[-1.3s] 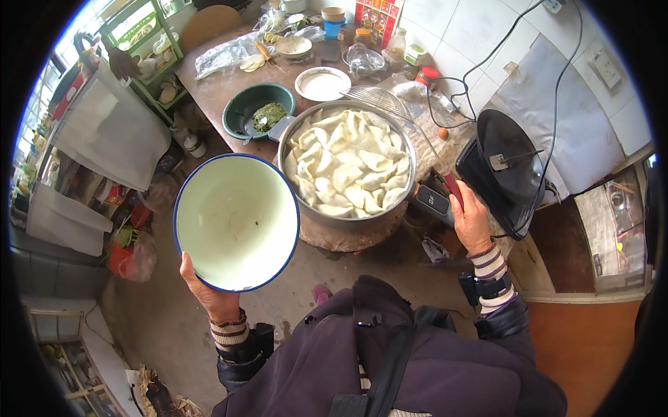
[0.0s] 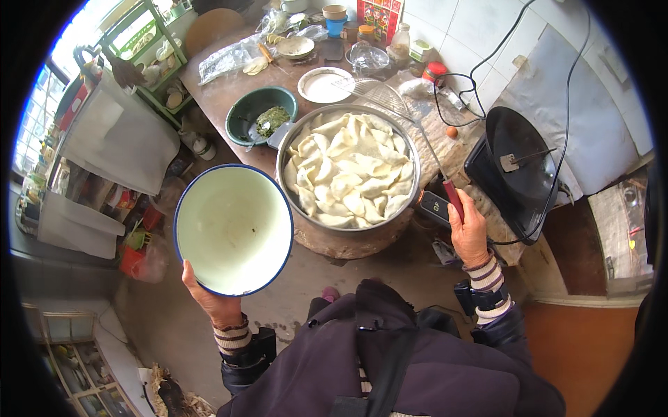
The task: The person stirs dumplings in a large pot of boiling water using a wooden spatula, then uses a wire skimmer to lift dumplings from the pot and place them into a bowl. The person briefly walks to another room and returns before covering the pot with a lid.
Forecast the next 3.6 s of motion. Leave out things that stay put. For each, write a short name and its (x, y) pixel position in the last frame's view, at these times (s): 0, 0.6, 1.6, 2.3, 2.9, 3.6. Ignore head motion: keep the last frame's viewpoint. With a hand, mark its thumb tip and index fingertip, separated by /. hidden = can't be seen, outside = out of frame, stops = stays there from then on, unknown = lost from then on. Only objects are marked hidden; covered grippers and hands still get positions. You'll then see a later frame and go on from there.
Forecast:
blue-rimmed enamel bowl: (233, 229) (329, 270) outside outside outside outside
wire skimmer with red handle: (381, 102) (517, 180) hidden hidden hidden hidden
left hand: (186, 258)/(202, 235) (272, 241)/(305, 247) outside outside outside outside
right hand: (451, 206)/(459, 189) (407, 324)/(409, 333) outside outside outside outside

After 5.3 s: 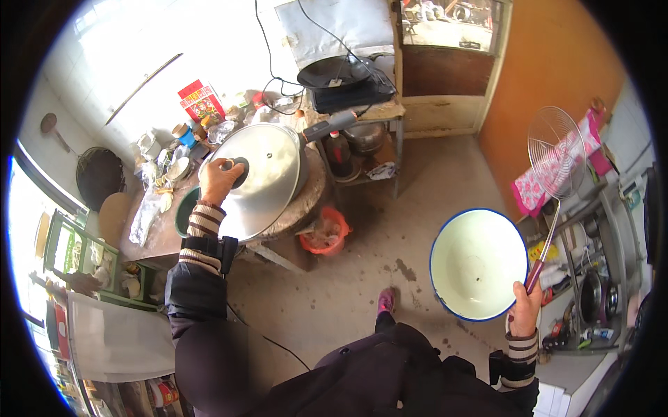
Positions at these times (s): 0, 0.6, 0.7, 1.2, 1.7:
blue-rimmed enamel bowl: (479, 265) (435, 180) (429, 178) (425, 181) (395, 176)
wire skimmer with red handle: (556, 152) (485, 77) (479, 75) (471, 81) (427, 57)
glass pot lid with knob: (250, 180) (255, 162) (256, 163) (257, 166) (255, 150)
left hand: (243, 167)/(232, 165) (250, 149)/(239, 150) (252, 150)/(242, 150) (253, 152)/(243, 153) (247, 168)/(250, 175)
right hand: (520, 288)/(524, 274) (476, 190)/(477, 179) (470, 186)/(470, 175) (464, 187)/(465, 178) (437, 172)/(436, 163)

